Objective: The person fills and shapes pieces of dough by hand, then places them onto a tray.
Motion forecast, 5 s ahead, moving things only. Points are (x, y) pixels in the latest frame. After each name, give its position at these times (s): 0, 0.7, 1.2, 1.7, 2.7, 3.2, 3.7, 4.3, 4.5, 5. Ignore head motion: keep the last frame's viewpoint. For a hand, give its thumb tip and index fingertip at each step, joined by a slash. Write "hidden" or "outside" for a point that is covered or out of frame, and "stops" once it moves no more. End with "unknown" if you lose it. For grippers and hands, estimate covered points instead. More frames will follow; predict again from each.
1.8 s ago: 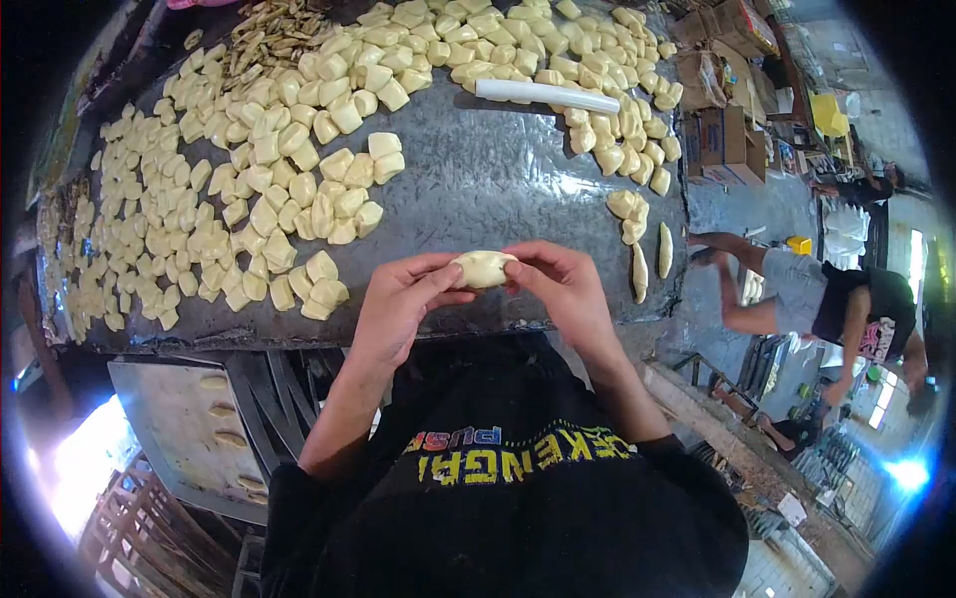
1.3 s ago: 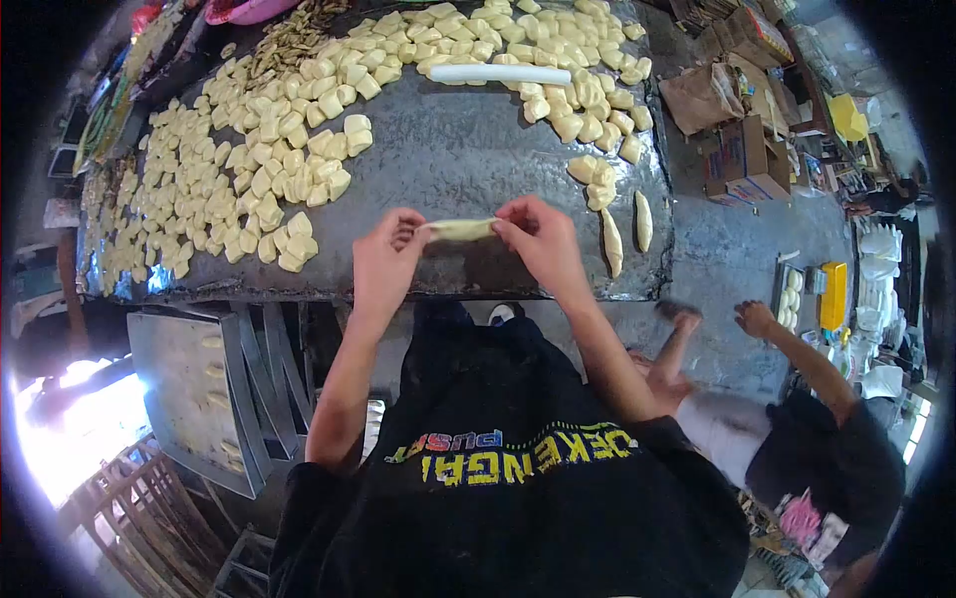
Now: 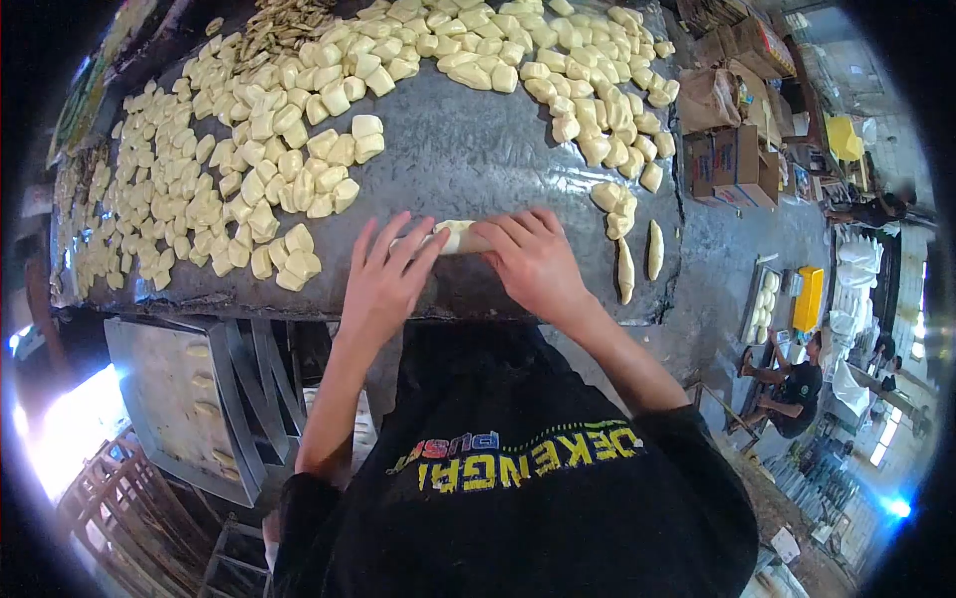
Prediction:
white rolling pin: (460, 239) (467, 200) (471, 194) (455, 236) (467, 215) (457, 222) (470, 233) (541, 167) (559, 166) (559, 166)
pale dough piece: (457, 229) (471, 220) (469, 222) (466, 236) (471, 240) (468, 249) (469, 255) (471, 241) (464, 240) (468, 211)
left hand: (417, 267)/(445, 235) (449, 169)/(424, 123) (441, 154)/(423, 102) (425, 261)/(424, 224) (437, 202)/(422, 152) (432, 266)/(430, 230) (431, 288)/(449, 249) (445, 287)/(446, 270) (449, 278)/(444, 264) (430, 176)/(414, 146)
right hand: (491, 256)/(475, 227) (482, 160)/(494, 112) (512, 205)/(510, 183) (527, 270)/(504, 237) (518, 241)/(507, 203) (524, 265)/(510, 225) (532, 284)/(519, 257) (565, 244)/(574, 220) (496, 277)/(492, 260) (502, 183)/(511, 168)

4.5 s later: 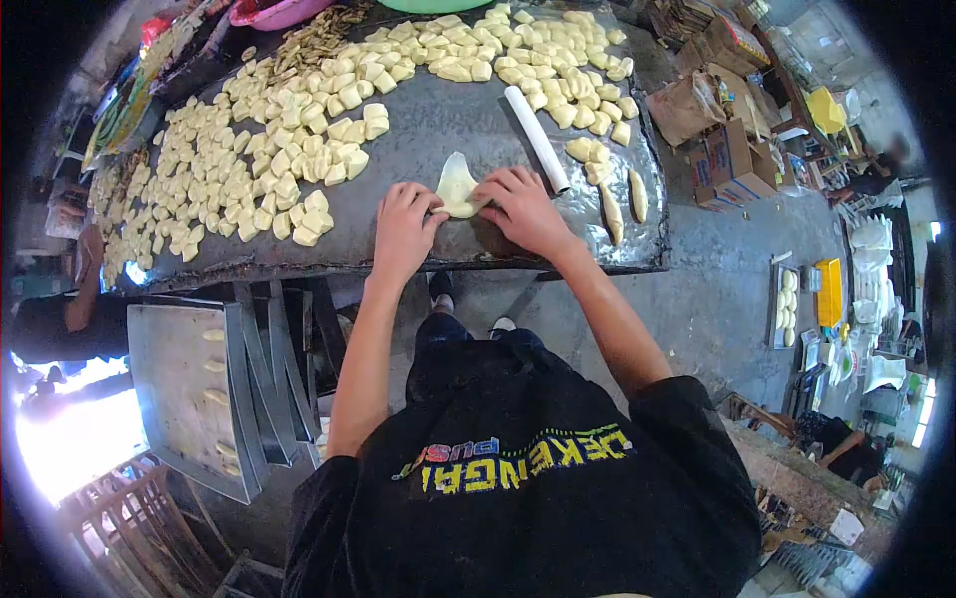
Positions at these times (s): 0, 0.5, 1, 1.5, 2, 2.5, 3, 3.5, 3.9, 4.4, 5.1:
pale dough piece: (457, 193) (461, 174) (453, 128) (575, 127) (624, 167) stops
pale dough piece: (375, 112) (375, 112) (375, 112) (375, 112) (375, 112) (375, 112) (440, 65) (583, 139) (460, 141) outside outside
small pale dough piece: (376, 127) (376, 127) (376, 127) (376, 127) (376, 127) (376, 127) (451, 89) (428, 129) (413, 158) stops
left hand: (443, 219)/(438, 205) (424, 141)/(410, 117) (388, 72)/(375, 53) (383, 212)/(363, 189) (440, 226)/(427, 197) (314, 163)/(306, 143) (418, 119)/(397, 79) (502, 144)/(480, 116) (508, 115)/(502, 87) (332, 53)/(316, 34) (329, 93)/(337, 84)
right hand: (485, 215)/(479, 196) (484, 140)/(490, 128) (461, 117)/(457, 102) (599, 123)/(591, 95) (668, 189)/(671, 187) (393, 108)/(394, 97) (447, 81)/(451, 70) (590, 153)/(585, 133) (472, 124)/(463, 125) outside outside

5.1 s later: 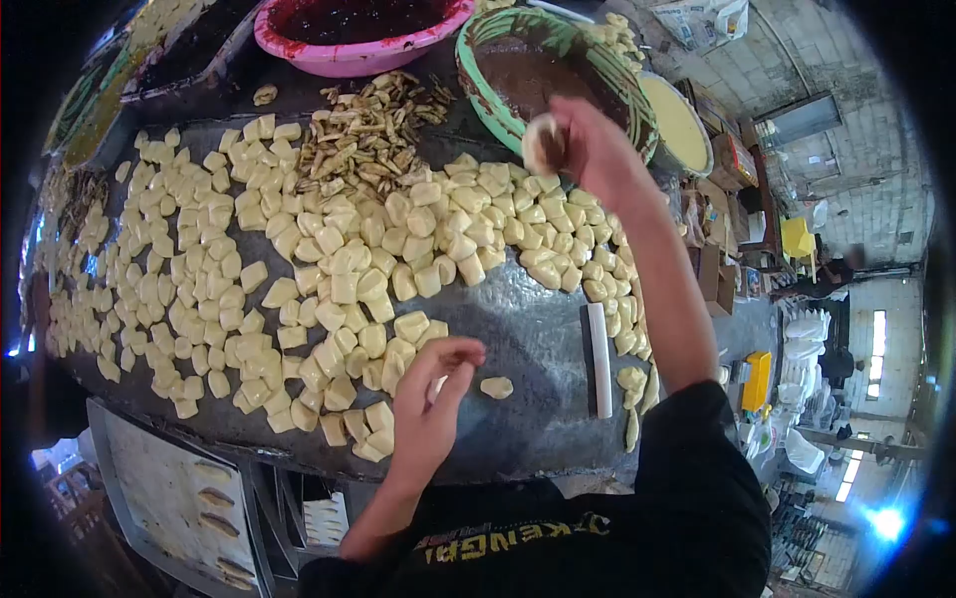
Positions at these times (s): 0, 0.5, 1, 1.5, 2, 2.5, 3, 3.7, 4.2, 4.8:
pale dough piece: (542, 145) (413, 397) (395, 422) (418, 412) (567, 459) (638, 493) (595, 483) (540, 473) (567, 486) (542, 464)
banana slice: hidden hidden (414, 174) (480, 297) (566, 461) hidden hidden hidden hidden hidden
left hand: (466, 367)/(472, 345) (395, 397)/(408, 390) (369, 420)/(388, 394) (388, 414)/(397, 398) (543, 455)/(549, 441) (626, 493)/(626, 477) (594, 479)/(590, 470) (529, 475)/(529, 466) (553, 481)/(551, 472) (534, 463)/(533, 455)
right hand: (550, 114)/(537, 132) (459, 343)/(446, 341) (422, 173)/(419, 164) (464, 304)/(456, 288) (591, 481)/(592, 484) (646, 507)/(654, 506) (605, 483)/(611, 473) (563, 471)/(557, 463) (576, 487)/(576, 473) (559, 462)/(557, 448)

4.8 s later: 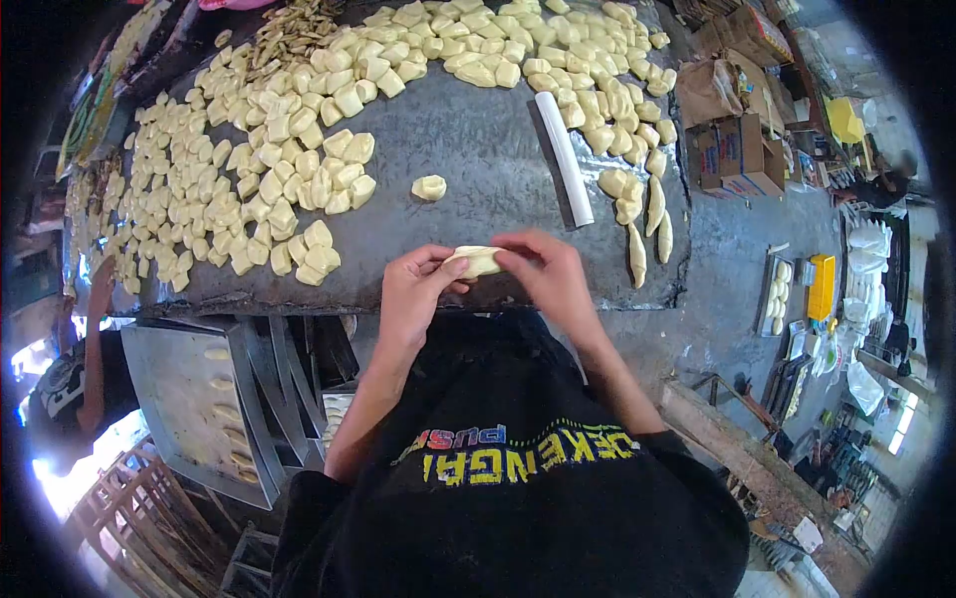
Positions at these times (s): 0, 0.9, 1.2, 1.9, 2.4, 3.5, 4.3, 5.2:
white rolling pin: (566, 157) (566, 157) (566, 157) (565, 156) (477, 252) (488, 222) (465, 184) (479, 237)
pale dough piece: (475, 262) (494, 264) (493, 259) (484, 249) (485, 245) (482, 248) (482, 238) (486, 261)
small pale dough piece: (429, 187) (429, 187) (429, 187) (426, 185) (361, 119) stops
left hand: (464, 260)/(467, 255) (470, 262)/(473, 253) (463, 262)/(461, 256) (438, 220)/(443, 180) (441, 268)/(454, 225) (450, 210)/(442, 166) (444, 138)/(416, 93) (445, 263)/(441, 231)
right hand: (500, 261)/(499, 245) (524, 258)/(519, 249) (521, 251)/(519, 244) (547, 212)/(566, 175) (514, 270)/(500, 240) (524, 237)/(514, 208) (496, 163)/(499, 118) (536, 259)/(515, 229)

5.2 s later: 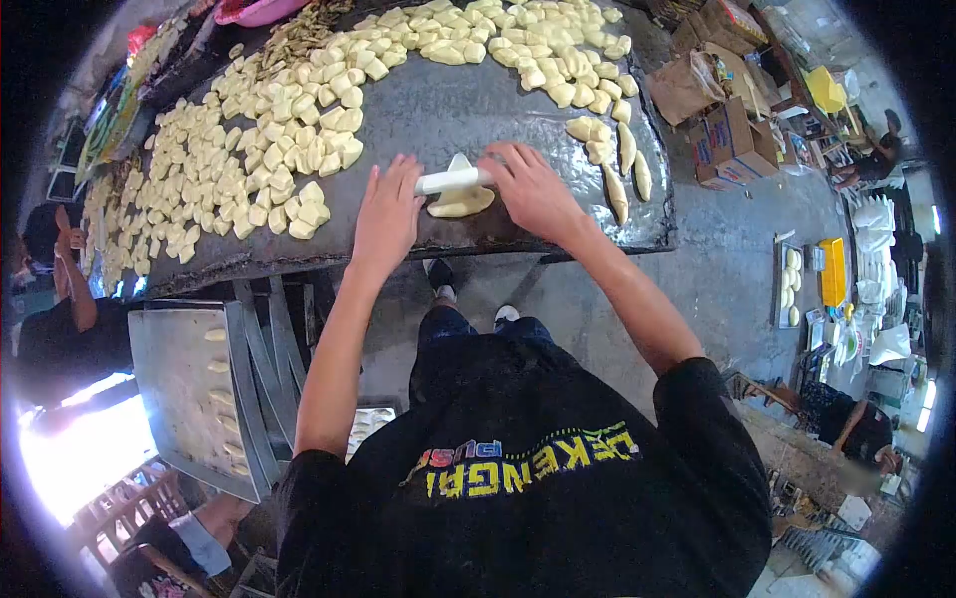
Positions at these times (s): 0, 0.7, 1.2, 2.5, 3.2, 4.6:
white rolling pin: (454, 179) (457, 191) (458, 190) (527, 87) stops
pale dough piece: (460, 194) (463, 203) (465, 206) (463, 196) (459, 143) (645, 127)
left hand: (422, 199)/(417, 169) (421, 210)/(420, 179) (421, 216)/(425, 181) (433, 208)/(423, 188) (383, 62)/(370, 41) (554, 121)/(565, 97)
right hand: (508, 189)/(483, 159) (512, 203)/(489, 171) (515, 214)/(494, 181) (491, 202)/(496, 192) (474, 115)/(475, 100) (610, 140)/(607, 121)

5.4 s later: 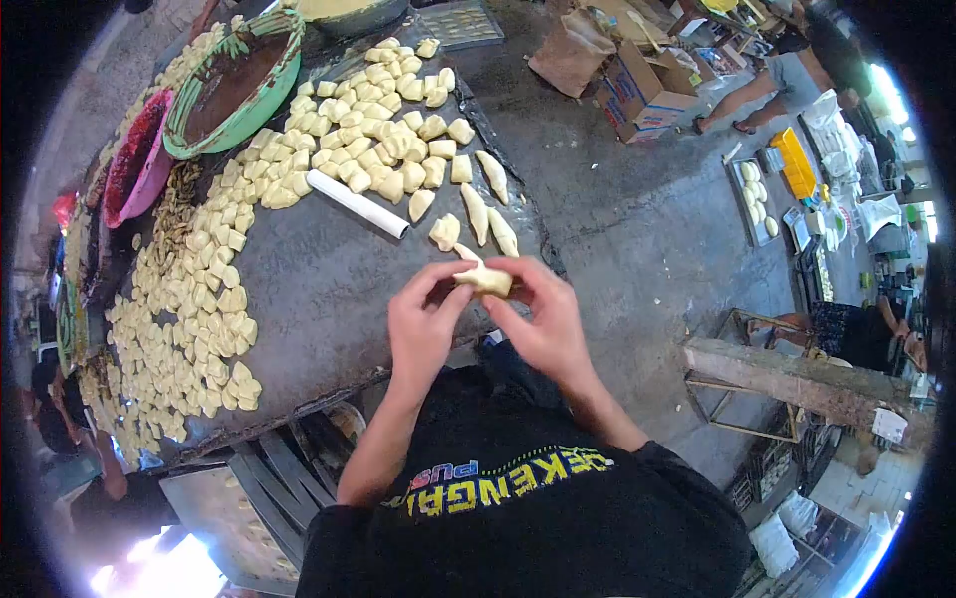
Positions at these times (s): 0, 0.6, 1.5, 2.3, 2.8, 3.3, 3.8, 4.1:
pale dough piece: (484, 280) (352, 292) (207, 122) (301, 329) (282, 383) (201, 394) (197, 391) (199, 401)
left hand: (473, 290)/(466, 255) (374, 285)/(364, 255) (210, 339)/(205, 324) (264, 351)/(277, 330) (253, 397)/(258, 385) (184, 412)/(182, 393) stops
right hand: (493, 294)/(490, 266) (392, 266)/(358, 265) (181, 120)/(197, 127) (264, 311)/(279, 323) (267, 354)/(257, 336) (178, 252)/(177, 249) (184, 253)/(186, 244) (185, 248)/(186, 240)

